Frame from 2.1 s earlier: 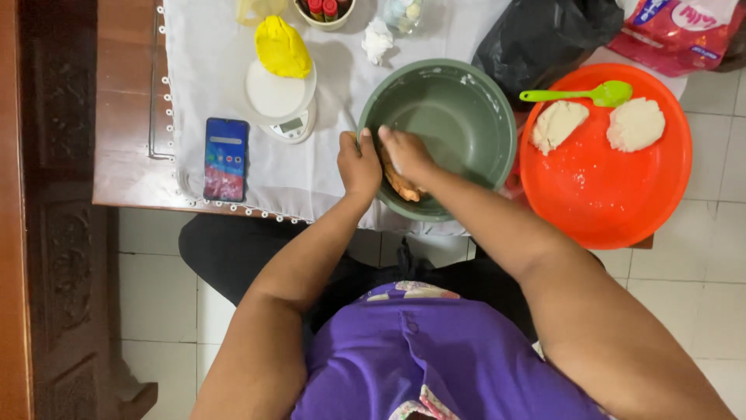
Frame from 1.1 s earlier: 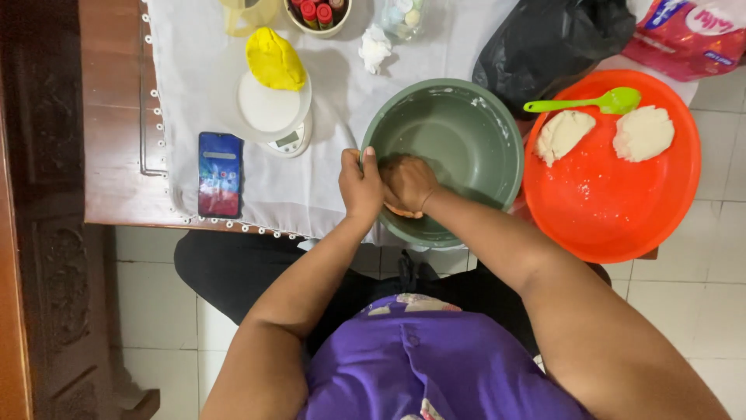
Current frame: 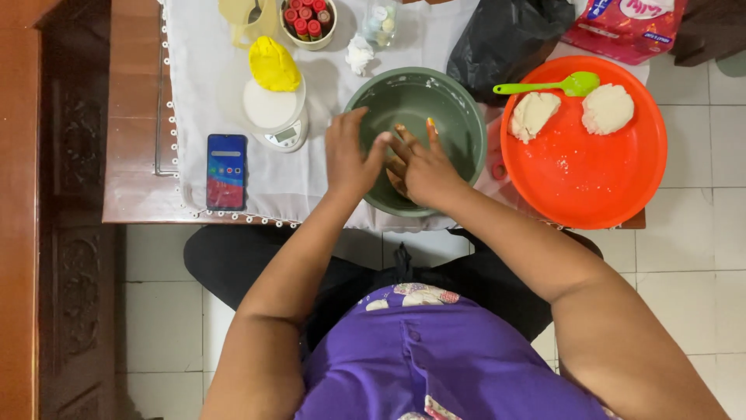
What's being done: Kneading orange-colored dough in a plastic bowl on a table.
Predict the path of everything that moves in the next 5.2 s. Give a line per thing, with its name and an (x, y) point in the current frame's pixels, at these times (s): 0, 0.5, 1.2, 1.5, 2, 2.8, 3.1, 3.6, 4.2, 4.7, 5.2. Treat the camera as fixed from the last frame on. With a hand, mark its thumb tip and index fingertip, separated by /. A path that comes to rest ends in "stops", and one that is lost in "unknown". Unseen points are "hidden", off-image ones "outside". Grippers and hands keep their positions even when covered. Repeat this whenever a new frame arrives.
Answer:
left hand: (387, 135)/(364, 108) (429, 132)/(428, 132) (410, 135)/(400, 143) (422, 121)/(422, 129) (414, 127)/(412, 135) (409, 109)/(416, 123) (404, 108)/(405, 129) (410, 116)/(416, 129) (402, 105)/(405, 119) (397, 101)/(406, 119) (411, 107)/(419, 133)
right hand: (390, 177)/(382, 159) (392, 180)/(401, 179) (477, 112)/(464, 94) (499, 105)/(465, 79) (425, 142)/(426, 88) (486, 118)/(430, 102) (461, 128)/(420, 115) (445, 136)/(428, 105) (462, 124)/(425, 106) (452, 129)/(412, 115) (429, 141)/(406, 118)

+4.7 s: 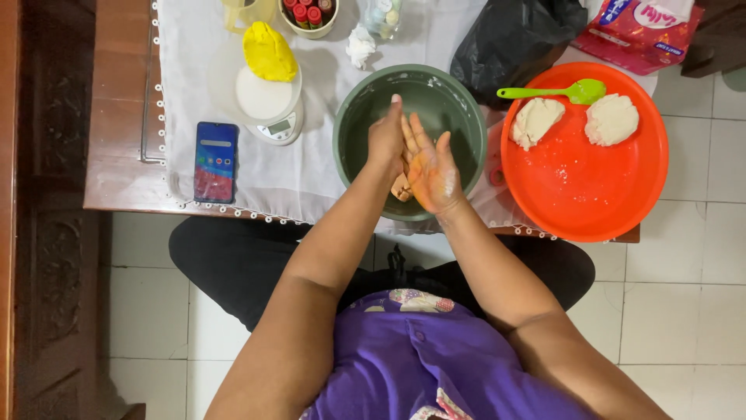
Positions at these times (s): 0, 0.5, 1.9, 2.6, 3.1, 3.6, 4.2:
left hand: (397, 97)/(405, 117) (411, 105)/(418, 132) (427, 123)/(439, 113) (429, 120)/(428, 112) (424, 123)/(422, 118) (426, 126)/(421, 121) (431, 116)/(433, 122)
right hand: (452, 132)/(411, 113) (426, 145)/(404, 117) (389, 154)/(396, 124) (407, 184)/(405, 136) (392, 169)/(394, 137) (397, 189)/(391, 148) (389, 161)/(391, 155)

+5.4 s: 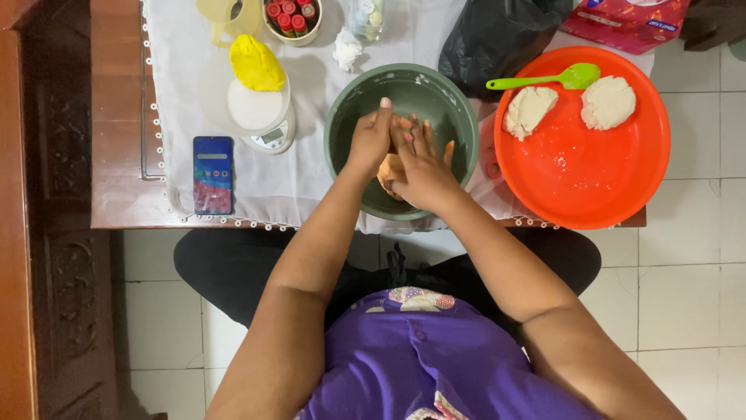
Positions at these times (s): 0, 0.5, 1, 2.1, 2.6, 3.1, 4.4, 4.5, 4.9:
left hand: (389, 99)/(410, 121) (367, 104)/(393, 116) (381, 108)/(396, 127) (355, 129)/(402, 113) (352, 117)/(379, 103) (381, 142)/(382, 117) (407, 140)/(412, 133) (411, 146)/(420, 136) (393, 127)/(389, 114)
right hand: (386, 186)/(396, 126) (395, 142)/(409, 102) (402, 121)/(415, 100) (394, 119)/(422, 85) (399, 131)/(392, 101) (404, 125)/(405, 119) (447, 95)/(413, 79) (463, 84)/(416, 74) (434, 137)/(409, 83)

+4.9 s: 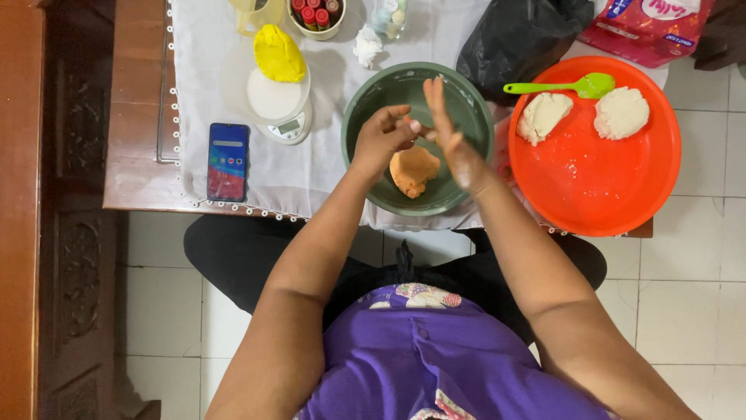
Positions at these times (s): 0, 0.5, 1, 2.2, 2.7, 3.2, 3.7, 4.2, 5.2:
orange dough: (414, 170) (414, 170) (414, 170) (398, 181) (381, 175) (392, 164) (379, 181) (387, 160) (416, 164)
left hand: (415, 124)/(410, 111) (404, 105)/(418, 100) (423, 123)/(417, 108) (362, 138)/(369, 109) (361, 140)/(368, 111) (344, 126)/(337, 97) (350, 131)/(336, 110) (351, 121)/(343, 97) (352, 129)/(348, 103)
right hand: (462, 133)/(436, 80) (447, 169)/(446, 86) (432, 182)/(440, 95) (375, 167)/(393, 174) (361, 169)/(368, 170) (391, 115)/(394, 139) (360, 178)/(366, 172) (362, 172)/(377, 169) (424, 135)/(432, 149)

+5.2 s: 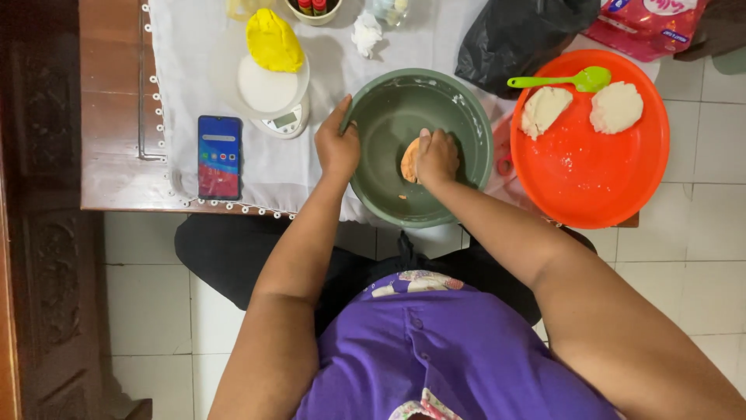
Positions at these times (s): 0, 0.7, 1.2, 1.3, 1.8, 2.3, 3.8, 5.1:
orange dough: (415, 160) (375, 184) (396, 181) (399, 180) (415, 178) (387, 186) hidden hidden
left hand: (352, 125)/(349, 98) (352, 128)/(347, 98) (351, 134)/(339, 113) (347, 145)/(344, 134) (355, 121)/(351, 112) (353, 130)/(345, 114) (352, 131)/(344, 104) (349, 131)/(340, 105)
right hand: (424, 130)/(431, 144) (357, 167)/(369, 176) (350, 162)/(354, 163) (352, 155)/(358, 158) (402, 149)/(397, 140) (373, 188)/(378, 184) (358, 167)/(355, 162) (355, 170)/(372, 171)

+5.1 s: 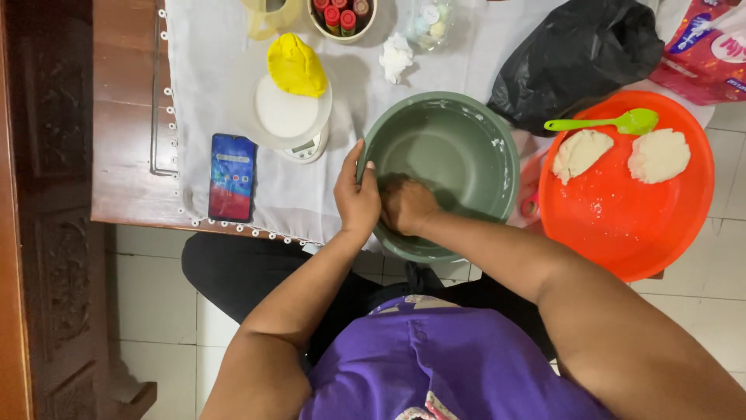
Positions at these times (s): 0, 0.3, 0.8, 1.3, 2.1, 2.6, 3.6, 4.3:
orange dough: hidden (402, 217) (411, 211) (411, 227) (410, 224) (411, 227) (416, 209) hidden
green plastic bowl: (437, 176) (436, 174) (446, 180) (445, 183) (449, 179) (447, 189) (449, 185) (443, 188)
left hand: (368, 166)/(360, 140) (365, 176)/(352, 155) (377, 164)/(371, 151) (378, 167)/(373, 156) (378, 160)/(374, 148) stops
right hand: (370, 202)/(387, 202) (377, 194)/(393, 197) (410, 176)/(404, 174) (374, 194)/(381, 193) (399, 214)/(409, 217) (377, 204)/(397, 208) (410, 175)/(406, 164) (374, 194)/(376, 188)

